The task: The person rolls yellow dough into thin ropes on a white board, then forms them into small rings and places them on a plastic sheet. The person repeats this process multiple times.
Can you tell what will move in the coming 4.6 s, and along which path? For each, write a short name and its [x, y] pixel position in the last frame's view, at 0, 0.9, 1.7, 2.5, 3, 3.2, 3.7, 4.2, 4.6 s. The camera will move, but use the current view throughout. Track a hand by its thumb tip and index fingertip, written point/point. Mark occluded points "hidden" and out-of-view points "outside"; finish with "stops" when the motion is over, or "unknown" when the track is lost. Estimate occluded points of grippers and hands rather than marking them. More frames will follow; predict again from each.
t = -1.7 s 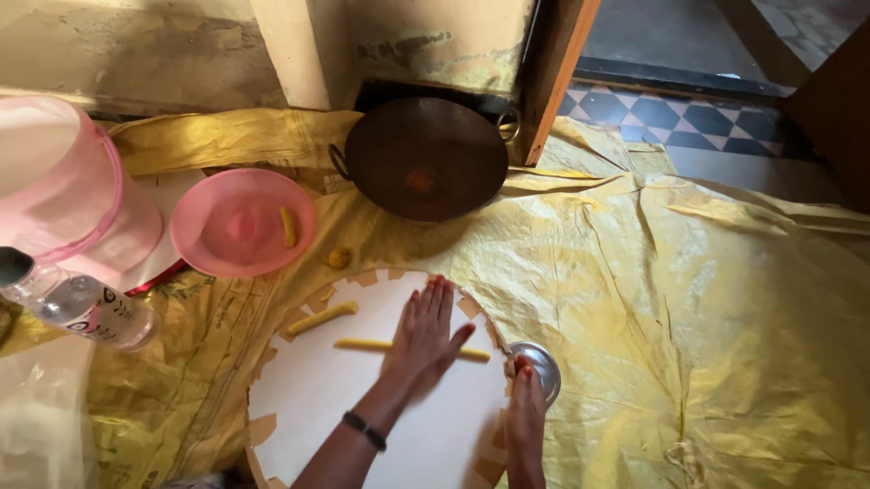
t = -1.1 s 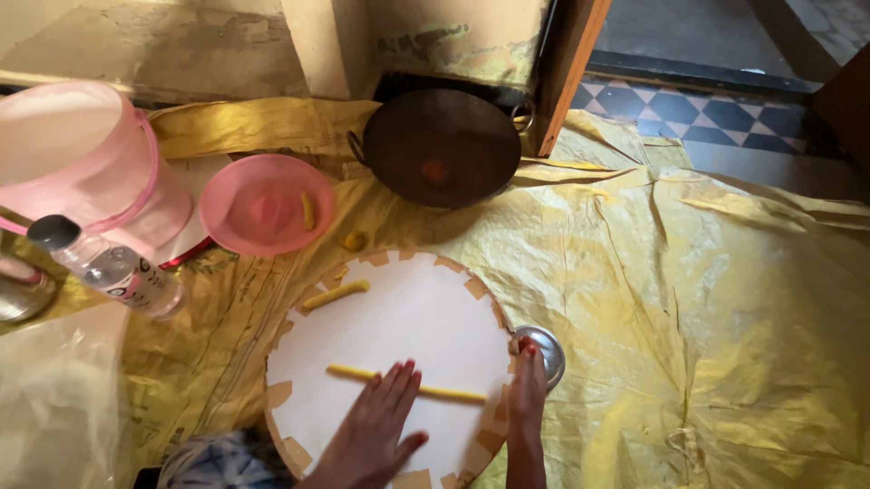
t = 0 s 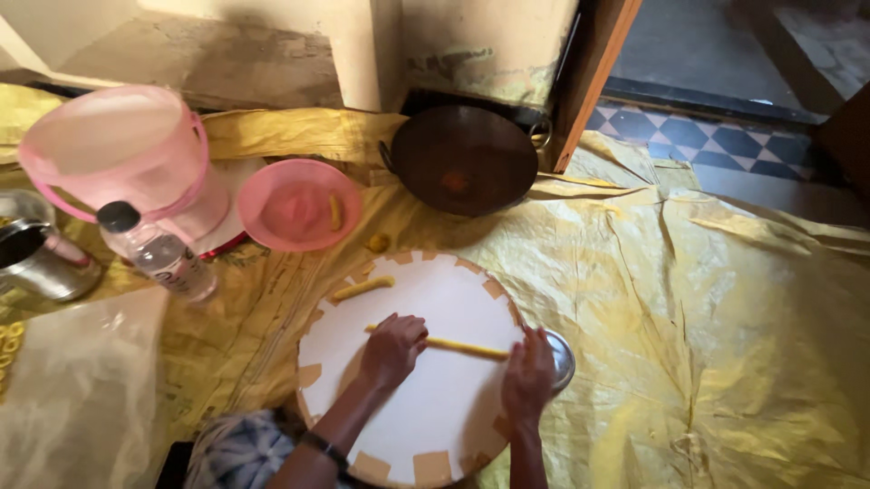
yellow dough rope: [438, 342] [425, 371] [397, 367] [381, 369] [410, 362] [446, 371] [446, 396] [446, 423] [441, 400]
yellow dough rope: hidden hidden [509, 366] [420, 275] stops
left hand: [428, 344]/[423, 339] [457, 342]/[454, 352] [394, 317]/[430, 329] [407, 328]/[429, 330] [416, 333]/[428, 315] [405, 324]/[404, 302] [409, 332]/[413, 300] [415, 335]/[425, 310] [410, 326]/[424, 303]
right hand: [519, 339]/[528, 324] [454, 348]/[456, 339] [550, 346]/[549, 324] [485, 270]/[494, 260] [467, 367]/[468, 361] [490, 368]/[488, 358] [460, 326]/[489, 301] [429, 416]/[454, 378] [455, 303]/[479, 276]

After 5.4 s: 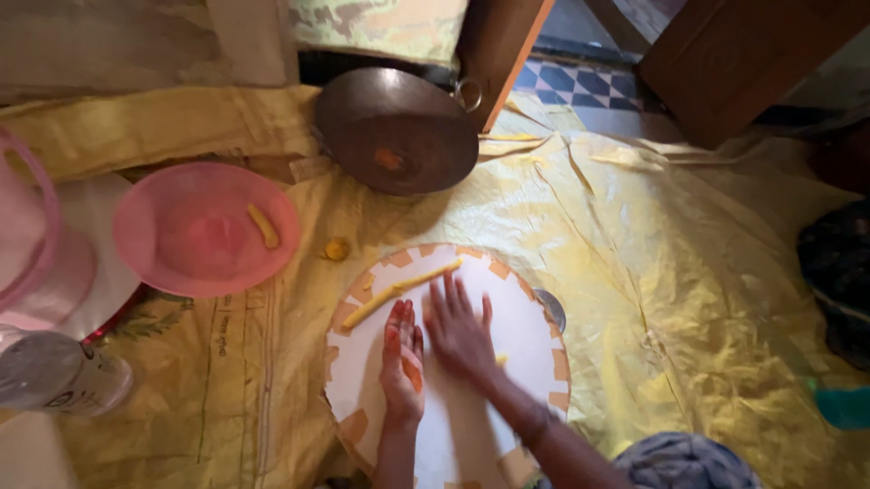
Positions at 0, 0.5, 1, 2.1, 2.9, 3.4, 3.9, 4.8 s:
yellow dough rope: [495, 359] [453, 396] [491, 393] stops
left hand: [388, 330]/[399, 300] [397, 330]/[401, 295] [374, 385]/[374, 370] outside/[370, 476] [641, 468]/[641, 452] outside outside/[426, 488] [352, 286]/[353, 281]
right hand: [426, 316]/[435, 278] [451, 371]/[459, 329] [510, 406]/[505, 386] [733, 424]/[702, 401] [732, 437]/[704, 418] [718, 424]/[695, 410] [663, 407]/[645, 400] [475, 394]/[483, 357]

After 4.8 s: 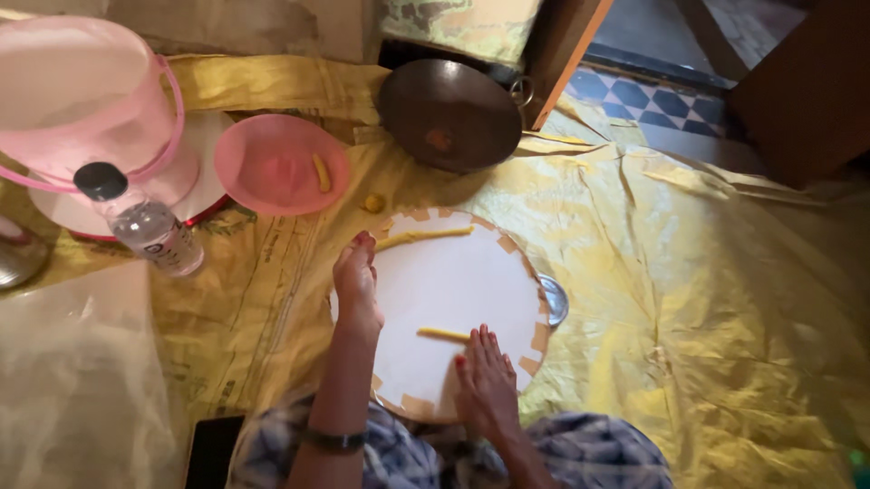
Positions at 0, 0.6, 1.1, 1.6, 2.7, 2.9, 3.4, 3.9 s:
yellow dough rope: [450, 336] [449, 280] [449, 311] [463, 301] [455, 326] [457, 314] [461, 289] [454, 334]
left hand: [369, 230]/[374, 230] [377, 244]/[385, 234] [391, 248]/[399, 239] [384, 248]/[393, 239] [399, 256]/[407, 251] [399, 258]/[408, 252] [406, 259]/[416, 254] [406, 261]/[415, 256]
right hand: [459, 356]/[477, 329] [458, 249]/[478, 223] [462, 300]/[471, 271] [440, 310]/[452, 277] [436, 363]/[445, 328] [434, 326]/[445, 290] [445, 270]/[460, 240] [426, 384]/[441, 338]

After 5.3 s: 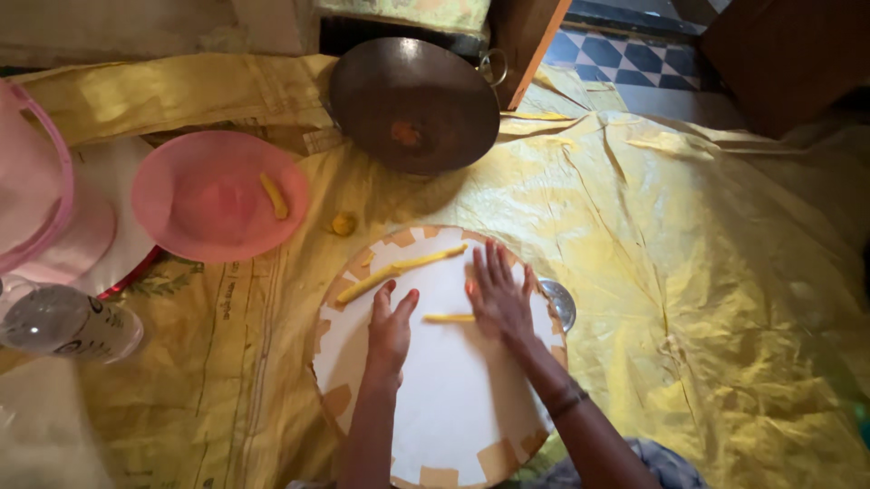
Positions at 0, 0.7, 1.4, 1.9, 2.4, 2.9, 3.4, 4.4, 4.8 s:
yellow dough rope: [469, 319] [468, 371] [470, 307] [473, 355] [483, 318] [480, 382] [471, 314] [465, 341] [464, 316]
left hand: [413, 293]/[394, 284] [411, 285]/[389, 276] [416, 287]/[390, 273] [411, 279]/[388, 273] [410, 282]/[388, 277] [402, 277]/[384, 275] [389, 279]/[376, 269] stops
right hand: [467, 283]/[478, 245] [470, 393]/[477, 343] [469, 263]/[480, 227] [475, 354]/[478, 311] [422, 261]/[449, 225] [419, 416]/[427, 368] [403, 260]/[428, 221] [413, 330]/[416, 285] [445, 273]/[460, 236]

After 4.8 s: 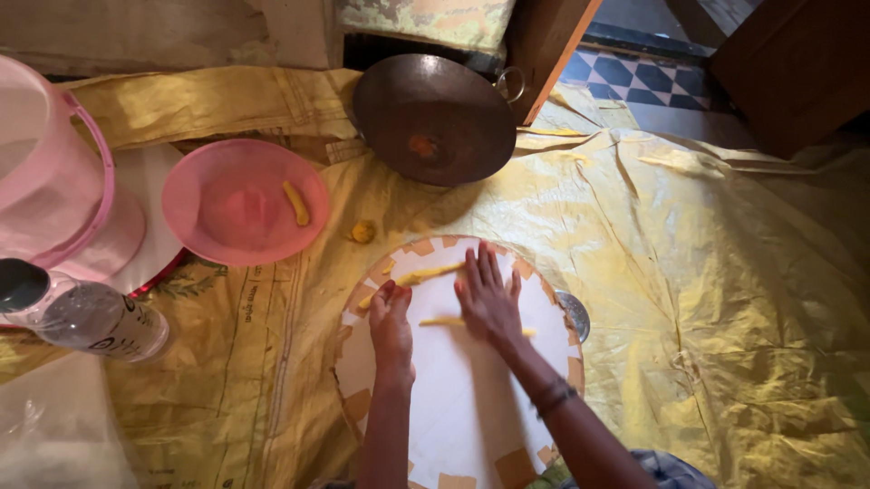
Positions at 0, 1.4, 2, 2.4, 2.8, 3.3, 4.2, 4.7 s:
yellow dough rope: [476, 326] [471, 372] [475, 349] [475, 349] [477, 368] [478, 343] [477, 352] [481, 330]
left hand: [403, 289]/[394, 280] [419, 291]/[401, 281] [372, 289]/[361, 280] [376, 289]/[367, 279] [389, 288]/[381, 280] [415, 295]/[397, 283] stops
right hand: [458, 283]/[473, 246] [486, 388]/[498, 342] [477, 294]/[481, 273] [464, 249]/[463, 241] [488, 344]/[495, 305] [485, 297]/[493, 260] [483, 318]/[488, 277] [450, 286]/[464, 251]

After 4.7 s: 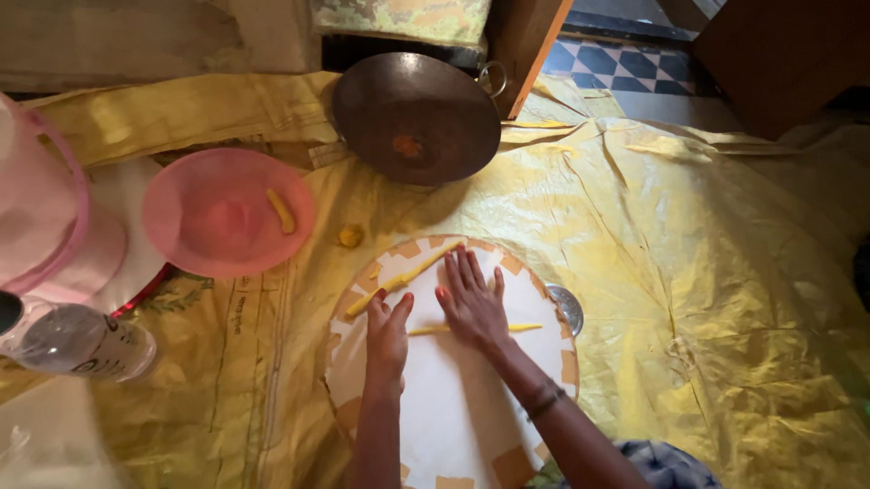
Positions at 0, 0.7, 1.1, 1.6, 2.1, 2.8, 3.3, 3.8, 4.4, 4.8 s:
yellow dough rope: [473, 329] [477, 332] [478, 338] [481, 370] [477, 318] [485, 356] [486, 312] [498, 372] [484, 317] [496, 371]
left hand: [407, 295]/[387, 287] [409, 293]/[391, 286] [410, 290]/[392, 284] [410, 290]/[392, 285] [408, 293]/[387, 287] [401, 295]/[385, 287] [369, 290]/[361, 281] stops
right hand: [440, 286]/[453, 249] [442, 293]/[460, 256] [439, 313]/[454, 272] [445, 377]/[456, 334] [462, 257]/[475, 225] [484, 338]/[486, 298] [437, 242]/[456, 210] [441, 415]/[445, 363] [415, 277]/[440, 238] [437, 419]/[442, 364]

